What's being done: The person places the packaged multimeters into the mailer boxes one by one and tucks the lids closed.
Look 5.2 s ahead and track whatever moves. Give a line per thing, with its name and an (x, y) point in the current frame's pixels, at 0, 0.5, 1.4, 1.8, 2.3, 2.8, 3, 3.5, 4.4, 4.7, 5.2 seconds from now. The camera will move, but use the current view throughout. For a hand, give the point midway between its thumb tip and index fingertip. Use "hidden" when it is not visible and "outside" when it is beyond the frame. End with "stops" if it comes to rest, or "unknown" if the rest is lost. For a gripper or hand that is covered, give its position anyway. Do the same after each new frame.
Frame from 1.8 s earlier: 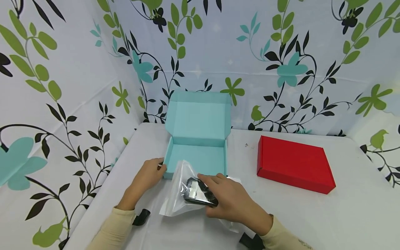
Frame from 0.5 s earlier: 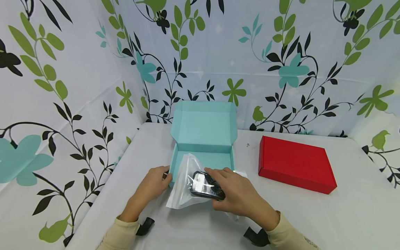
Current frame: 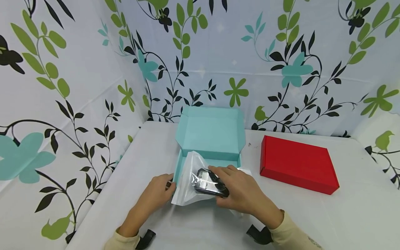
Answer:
teal mailer box: (209, 163) (215, 171) (215, 177) stops
left hand: (173, 181) (175, 193) (176, 196) (176, 195) (177, 196) (174, 188) (174, 184) (175, 168) (177, 146) stops
right hand: (209, 183) (212, 182) (207, 186) (207, 188) (208, 188) (208, 189) (208, 190) (208, 191) (216, 175) (238, 155) (250, 150)

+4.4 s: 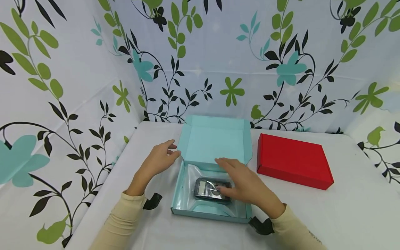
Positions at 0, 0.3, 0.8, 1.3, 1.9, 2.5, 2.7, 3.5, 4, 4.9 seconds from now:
left hand: (174, 145) (174, 145) (175, 146) (176, 145) (176, 144) (177, 144) (177, 144) (175, 147) (175, 151) (176, 157)
right hand: (213, 174) (235, 153) (247, 148) (248, 146) (249, 145) (250, 145) (250, 145) (252, 146) (253, 148) (252, 154)

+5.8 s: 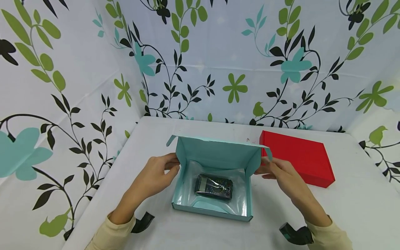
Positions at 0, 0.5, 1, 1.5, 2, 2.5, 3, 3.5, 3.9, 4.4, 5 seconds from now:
left hand: (179, 162) (178, 166) (177, 167) (171, 158) (171, 163) (170, 171) (172, 177) (174, 181) (175, 185) (175, 187) (175, 189)
right hand: (253, 160) (253, 162) (255, 166) (255, 171) (259, 174) (262, 181) (258, 188) (259, 191) (258, 195) (257, 198) (257, 200)

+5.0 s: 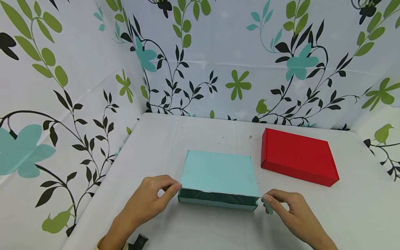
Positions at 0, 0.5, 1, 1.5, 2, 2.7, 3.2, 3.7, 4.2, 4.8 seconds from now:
left hand: (178, 188) (178, 190) (178, 192) (177, 193) (178, 195) (178, 196) (178, 204) stops
right hand: (260, 200) (260, 201) (258, 201) (256, 200) (256, 204) (257, 207) (253, 214) stops

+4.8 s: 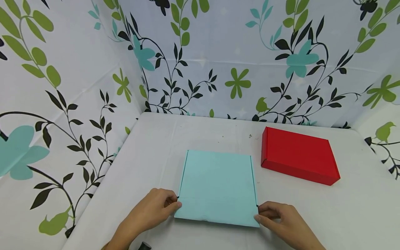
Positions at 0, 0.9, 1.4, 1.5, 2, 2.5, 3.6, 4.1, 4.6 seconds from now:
teal mailer box: (219, 185) (218, 185) (218, 184) (218, 184) (219, 183) (218, 181) (219, 179) (218, 170) (219, 156)
left hand: (177, 207) (178, 208) (180, 194) (181, 193) (188, 193) (188, 193) (185, 190) (188, 181) (189, 166)
right hand: (251, 214) (252, 214) (248, 200) (246, 199) (244, 199) (244, 199) (245, 199) (244, 186) (242, 172)

